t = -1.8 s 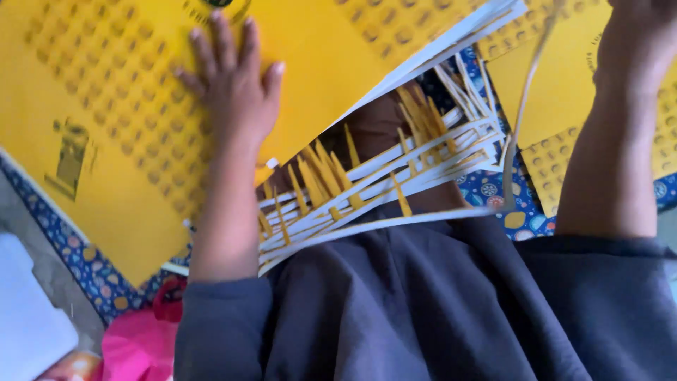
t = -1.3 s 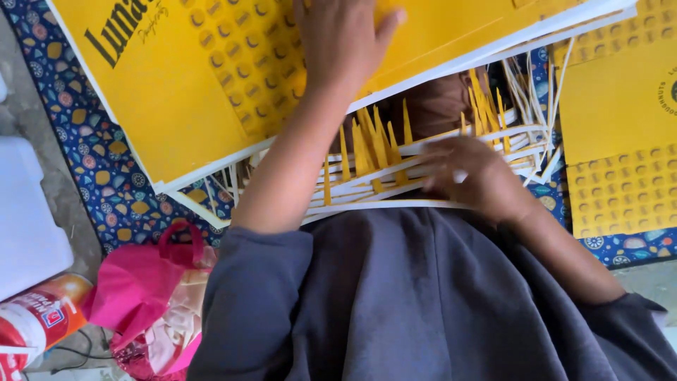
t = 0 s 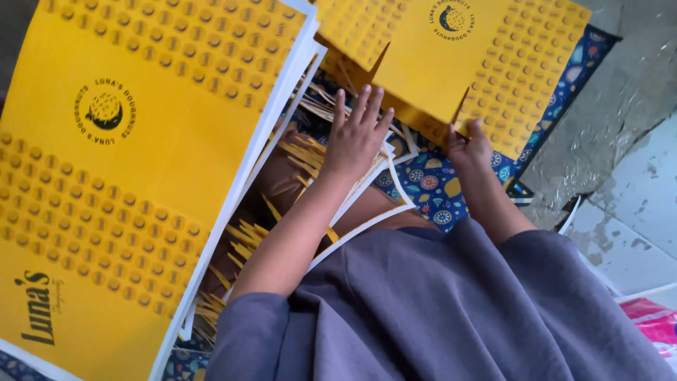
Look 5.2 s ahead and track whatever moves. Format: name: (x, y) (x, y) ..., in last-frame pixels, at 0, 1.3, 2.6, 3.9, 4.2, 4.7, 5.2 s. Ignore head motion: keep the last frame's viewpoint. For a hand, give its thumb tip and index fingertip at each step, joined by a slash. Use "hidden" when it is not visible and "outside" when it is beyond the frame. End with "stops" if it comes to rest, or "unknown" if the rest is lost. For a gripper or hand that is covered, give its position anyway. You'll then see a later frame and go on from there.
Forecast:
yellow printed doughnut box sheet: (453, 18) (459, 5) (461, 4) (452, 7) (456, 2) (482, 123) (482, 123)
yellow printed doughnut box sheet: (105, 110) (105, 110) (105, 110) (105, 110) (105, 110) (105, 110) (220, 141)
left hand: (375, 133)/(390, 113) (382, 149)/(392, 120) (380, 153)/(387, 122) (374, 154)/(378, 123) (367, 156)/(368, 124) (273, 238)/(246, 220) (223, 313)/(180, 308)
right hand: (482, 121)/(472, 126) (466, 117)/(452, 120) (493, 106)/(485, 114) (502, 102)/(523, 96) (495, 95)/(528, 83) (385, 125)/(378, 121) (266, 268)/(233, 250)

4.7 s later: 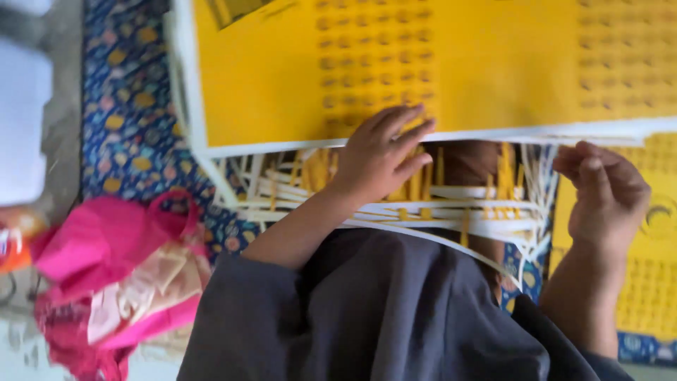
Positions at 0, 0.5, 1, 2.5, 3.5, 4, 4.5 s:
yellow printed doughnut box sheet: (497, 42) (373, 51) (342, 74) (373, 48) (416, 33) (400, 55) (407, 71)
long white paper trim strip: hidden hidden hidden hidden (527, 58) (418, 175) (402, 167)
left hand: (428, 156)/(431, 122) (296, 171)/(272, 133) (273, 191)/(266, 162) (334, 234)/(342, 218) (340, 214)/(335, 213) (317, 174)/(331, 183) (373, 184)/(379, 187)
right hand: (591, 161)/(587, 152) (379, 172)/(377, 134) (374, 198)/(369, 152) (436, 105)/(443, 78) (374, 152)/(376, 108) (364, 130)/(367, 93) (372, 124)/(362, 98)

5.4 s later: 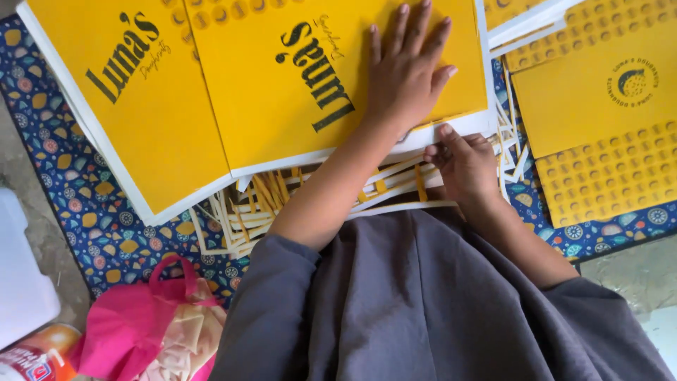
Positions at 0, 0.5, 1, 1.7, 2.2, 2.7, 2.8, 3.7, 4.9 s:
yellow printed doughnut box sheet: (338, 42) (310, 50) (344, 75) (369, 92) (409, 85) (415, 85) (416, 87) (420, 88) (468, 85)
long white paper trim strip: (460, 127) (432, 96) (405, 127) (385, 154) (391, 173) (395, 177) (396, 173) (397, 171) (454, 166)
left hand: (453, 64)/(446, 20) (396, 95)/(401, 70) (389, 108)/(386, 69) (365, 107)/(358, 66) (380, 102)/(364, 68) (383, 98)/(367, 57) (381, 98)/(366, 60) (377, 100)/(365, 64) (428, 81)/(404, 58)
right hand: (449, 131)/(442, 136) (463, 144)/(446, 139) (394, 146)/(386, 150) (352, 185)/(344, 187) (335, 195)/(331, 201) (354, 194)/(349, 197) (356, 196)/(349, 200) (353, 202)/(347, 204) (451, 174)/(438, 186)

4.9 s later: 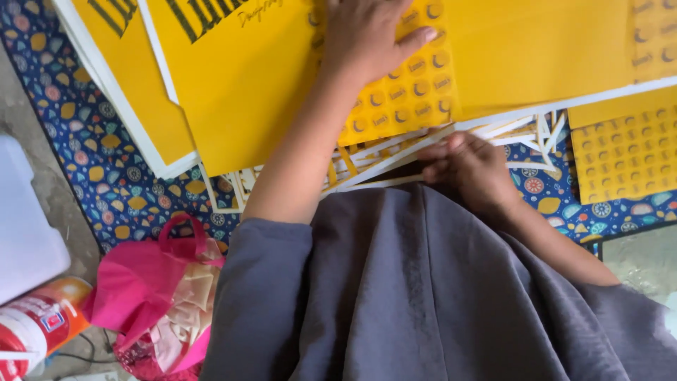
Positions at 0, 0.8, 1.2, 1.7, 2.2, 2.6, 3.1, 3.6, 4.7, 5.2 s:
yellow printed doughnut box sheet: (476, 32) (440, 28) (411, 2) outside outside outside outside outside outside outside
long white paper trim strip: (460, 127) (471, 133) (507, 119) (478, 122) (495, 86) (570, 54) (581, 61) (558, 112) (563, 90) (558, 102)
left hand: (431, 30)/(406, 5) (372, 0)/outside (471, 14)/outside (438, 6)/outside outside outside outside (494, 7)/outside outside outside
right hand: (457, 135)/(443, 150) (462, 141)/(441, 151) (522, 115)/(511, 116) (481, 124)/(473, 134) (531, 116)/(507, 110) (594, 47)/(581, 58) (600, 57)/(590, 63) (603, 18)/(582, 19) outside/(583, 4) outside

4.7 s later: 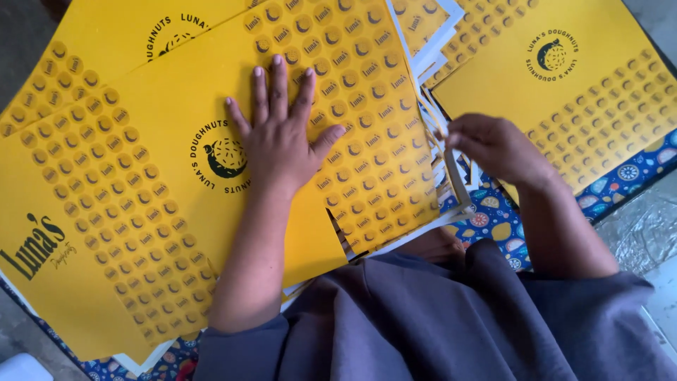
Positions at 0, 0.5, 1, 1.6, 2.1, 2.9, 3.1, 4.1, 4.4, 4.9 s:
yellow printed doughnut box sheet: (225, 157) (226, 163) (224, 166) (224, 169) (214, 108) (230, 94) (305, 61) (612, 85) (581, 82) (585, 81)
long white paper trim strip: (463, 210) (466, 214) (455, 209) (448, 213) (433, 234) stops
left hand: (341, 126)/(311, 72) (340, 133)/(310, 78) (340, 136)/(309, 80) (341, 141)/(312, 87) (324, 64)/(286, 20) (324, 227)/(325, 172) (359, 214)/(373, 162) (504, 171)/(517, 151) (518, 178)/(524, 156) (527, 185)/(518, 164)
right hand: (450, 138)/(447, 136) (430, 102)/(427, 106) (413, 13)/(425, 2) (405, 2)/(409, 3) (435, 179)/(438, 154) (490, 96)/(446, 98) (531, 108)/(510, 101) (602, 208)/(607, 205) (602, 206)/(607, 202) (601, 202)/(608, 203)

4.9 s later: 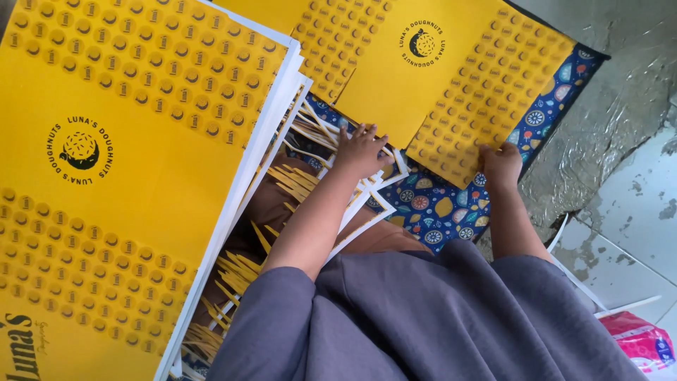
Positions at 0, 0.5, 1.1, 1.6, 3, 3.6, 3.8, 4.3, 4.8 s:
yellow printed doughnut box sheet: (422, 43) (375, 173) stops
yellow printed doughnut box sheet: (79, 149) (79, 149) (79, 149) (161, 161) (178, 164) (207, 159) (210, 160) (188, 178) (186, 182)
left hand: (393, 155)/(387, 137) (366, 167)/(357, 126) (155, 356)/(106, 345) (145, 370)/(116, 352) outside (115, 328)/(84, 324) (102, 315)/(68, 311) (93, 373)/(78, 373) (78, 365)/(63, 363)
right hand: (485, 145)/(493, 144) (420, 129)/(432, 108) (192, 278)/(171, 272) (195, 307)/(173, 279) (205, 212)/(196, 215) (160, 288)/(145, 255) (168, 282)/(152, 255) (160, 253)/(137, 228) (147, 270)/(130, 236)

